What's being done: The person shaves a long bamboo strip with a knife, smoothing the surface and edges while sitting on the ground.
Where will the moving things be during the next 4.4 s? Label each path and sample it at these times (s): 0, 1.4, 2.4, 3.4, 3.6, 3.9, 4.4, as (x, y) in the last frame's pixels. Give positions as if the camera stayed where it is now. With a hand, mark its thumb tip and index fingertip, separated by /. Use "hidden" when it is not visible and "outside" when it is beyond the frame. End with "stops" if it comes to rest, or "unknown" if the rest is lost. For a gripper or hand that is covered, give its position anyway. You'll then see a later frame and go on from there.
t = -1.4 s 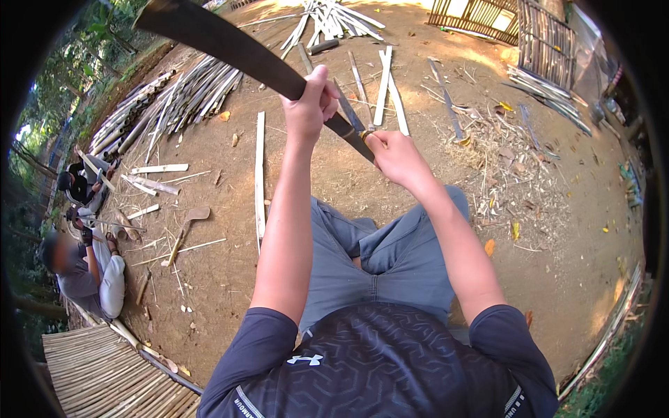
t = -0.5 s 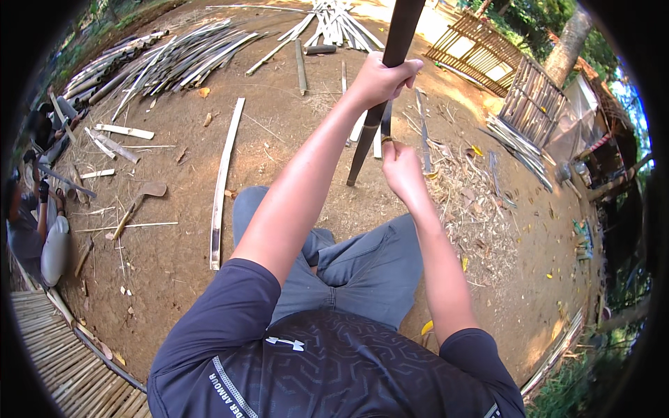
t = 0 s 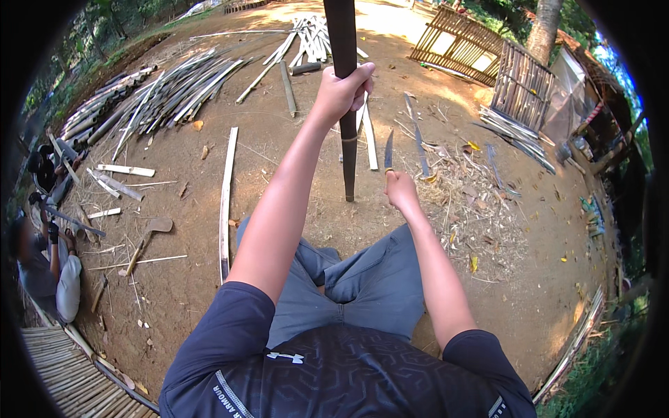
long bamboo strip: (348, 123) (328, 100) (313, 89) (228, 104) (238, 182) (243, 234) (254, 238)
yellow-handled knife: (389, 162) (388, 195) (389, 195) (397, 189) (397, 189) (380, 173) (364, 162)
left hand: (374, 66)/(367, 87) (317, 3)/(315, 32) (346, 102)/(334, 98) (237, 120)/(230, 121) (235, 202)/(233, 202) (245, 254)/(240, 251) (247, 248)/(238, 263)
right hand: (388, 170)/(388, 185) (390, 209)/(390, 208) (391, 208)/(391, 208) (395, 203)/(391, 209) (395, 202)/(392, 206) (385, 189)/(387, 180) (377, 174)/(376, 163)

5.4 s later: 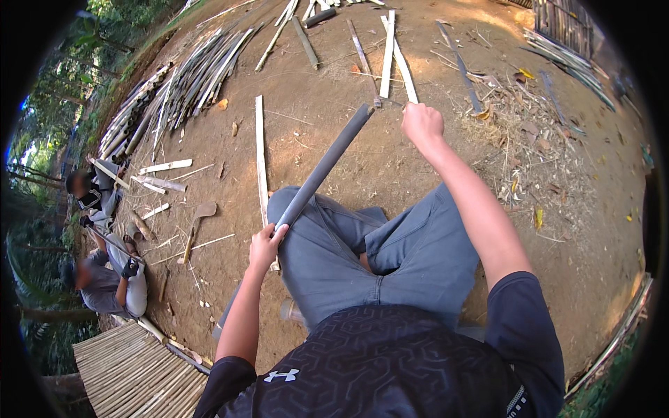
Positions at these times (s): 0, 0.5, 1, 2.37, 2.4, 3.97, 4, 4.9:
long bamboo strip: (286, 217) (282, 218) (216, 175) (267, 106) (265, 104) (247, 153) (248, 153) (232, 171)
yellow-handled knife: (397, 103) (420, 131) (416, 152) (428, 139) (427, 139) (339, 145) (343, 145) (324, 154)
left hand: (286, 226)/(278, 240) (281, 226)/(278, 240) (227, 182)/(215, 194) (222, 70)/(232, 79) (210, 65)/(222, 74) (203, 106)/(218, 129) (202, 109)/(217, 131) (185, 148)/(202, 165)
right hand: (408, 113)/(412, 114) (421, 134)/(426, 135) (423, 160)/(428, 158) (432, 149)/(438, 149) (431, 148)/(437, 148) (351, 161)/(362, 167) (352, 160)/(363, 167) (337, 166)/(343, 166)

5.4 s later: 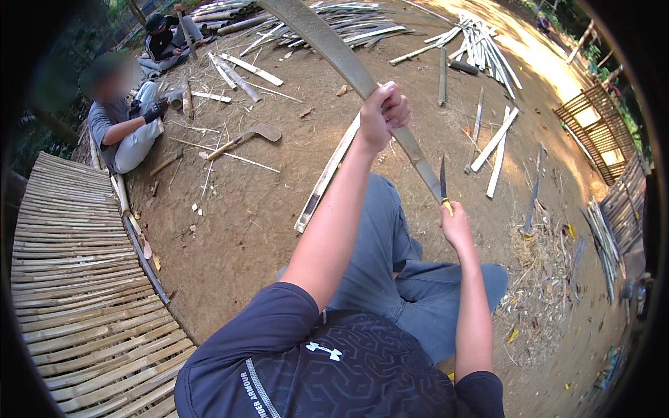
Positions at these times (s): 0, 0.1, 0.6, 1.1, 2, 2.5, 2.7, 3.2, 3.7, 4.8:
long bamboo strip: (407, 141) (406, 142) (403, 143) (390, 140) (385, 142) (389, 140) (386, 137) (385, 138) (388, 137) (377, 140)
yellow-handled knife: (443, 190) (440, 186) (432, 184) (426, 177) (427, 184) (435, 190) (425, 181) (422, 185) (419, 175) (422, 185)
left hand: (388, 82)/(383, 108) (388, 83)/(383, 109) (385, 87)/(379, 111) (367, 87)/(364, 110) (351, 89)/(351, 113) (351, 83)/(350, 106) (349, 80)/(346, 102) (344, 79)/(344, 101) (352, 77)/(350, 101) (336, 84)/(337, 107)
right hand: (445, 206)/(446, 208) (445, 205)/(447, 204) (439, 207)/(442, 198) (429, 196)/(430, 195) (427, 202)/(431, 200) (435, 207)/(438, 204) (429, 203)/(434, 196) (421, 203)/(424, 200) (419, 193)/(420, 191) (423, 197)/(425, 192)

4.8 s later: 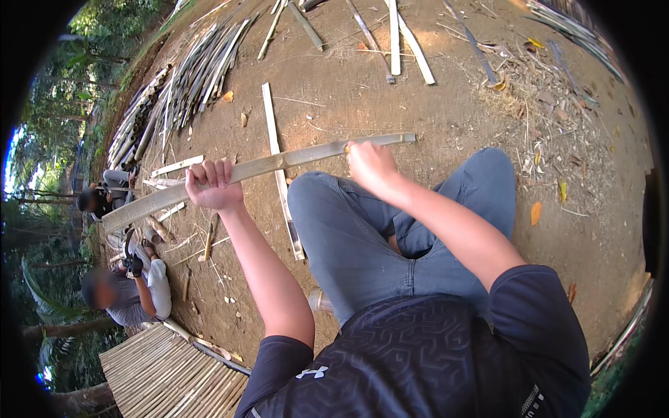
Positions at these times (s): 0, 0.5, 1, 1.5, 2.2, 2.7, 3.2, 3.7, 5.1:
long bamboo strip: (257, 166) (256, 167) (259, 159) (255, 163) (255, 162) (263, 144) (275, 122) (282, 110) (273, 114)
yellow-handled knife: (343, 147) (348, 147) (363, 143) (359, 145) (384, 143) (414, 130) (346, 115) (356, 107) (364, 110)
left hand: (186, 171)/(203, 184) (184, 169)/(200, 181) (184, 162)/(200, 173) (180, 164)/(196, 178) (177, 163)/(194, 176) (186, 135)/(201, 153) (200, 95)/(213, 119) (221, 62)/(233, 93) (200, 75)/(218, 98)
right hand: (353, 157)/(353, 149) (363, 159)/(360, 149) (376, 153)/(375, 147) (372, 157)/(374, 153) (396, 155)/(394, 152) (423, 142)/(422, 142) (369, 121)/(374, 126) (373, 115)/(384, 121) (382, 122)/(387, 120)

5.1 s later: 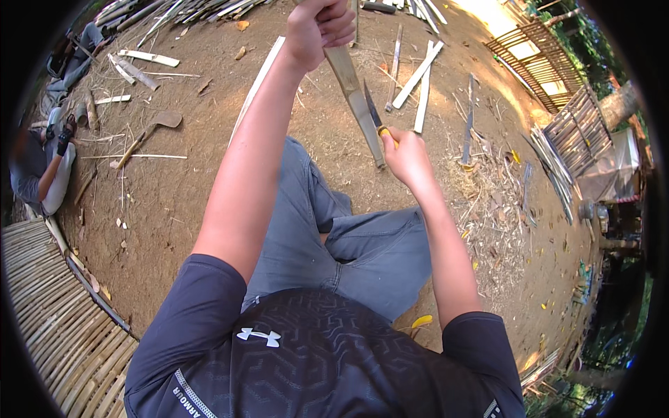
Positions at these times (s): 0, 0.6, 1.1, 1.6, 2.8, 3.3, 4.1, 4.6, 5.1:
long bamboo strip: (343, 68) (341, 68) (327, 70) (313, 76) (304, 77) (291, 79) (295, 85) (276, 89) (275, 88)
yellow-handled knife: (376, 118) (382, 139) (375, 132) (371, 135) (368, 136) (355, 132) (355, 137) (338, 132) (340, 136)
left hand: outside/(315, 16) outside/(310, 19) outside/(288, 23) (273, 9)/(264, 34) (258, 11)/(252, 36) (241, 19)/(238, 44) (242, 23)/(238, 48) (219, 32)/(218, 57) (220, 31)/(220, 55)
right hand: (385, 137)/(387, 138) (389, 149)/(390, 153) (385, 143)/(387, 144) (375, 147)/(378, 148) (373, 152)/(376, 153) (363, 149)/(365, 148) (361, 155)/(364, 153) (345, 150)/(347, 147) (348, 155)/(350, 144)

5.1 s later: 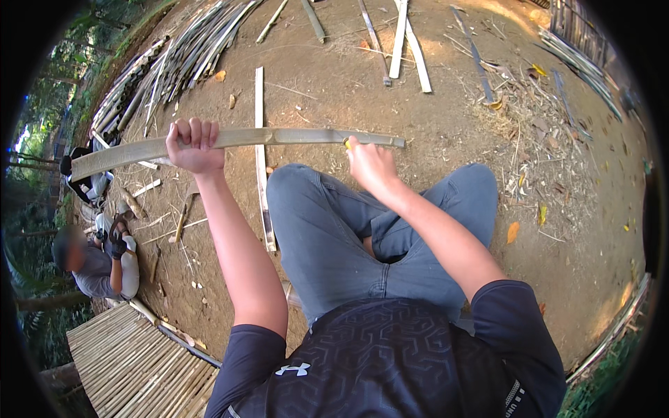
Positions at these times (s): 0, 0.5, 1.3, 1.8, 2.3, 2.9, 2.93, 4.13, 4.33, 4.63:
long bamboo strip: (248, 136) (257, 123) (262, 116) (266, 110) (292, 95) (305, 71) (300, 68) (256, 91) (251, 95) (259, 89)
yellow-handled knife: (343, 139) (359, 131) (391, 135) (408, 142) (432, 133) (442, 136) (438, 137) (446, 149) (447, 151) (417, 149)
left hand: (172, 122)/(185, 139) (177, 109)/(189, 130) unknown
right hand: (358, 154)/(357, 141) (364, 144)/(367, 138) (393, 141)/(396, 139) (411, 150)/(414, 150) (430, 142)/(429, 148) (434, 144)/(433, 149) (431, 146)/(431, 150) (426, 157)/(428, 159) (436, 151)/(435, 153) (425, 157)/(425, 160)

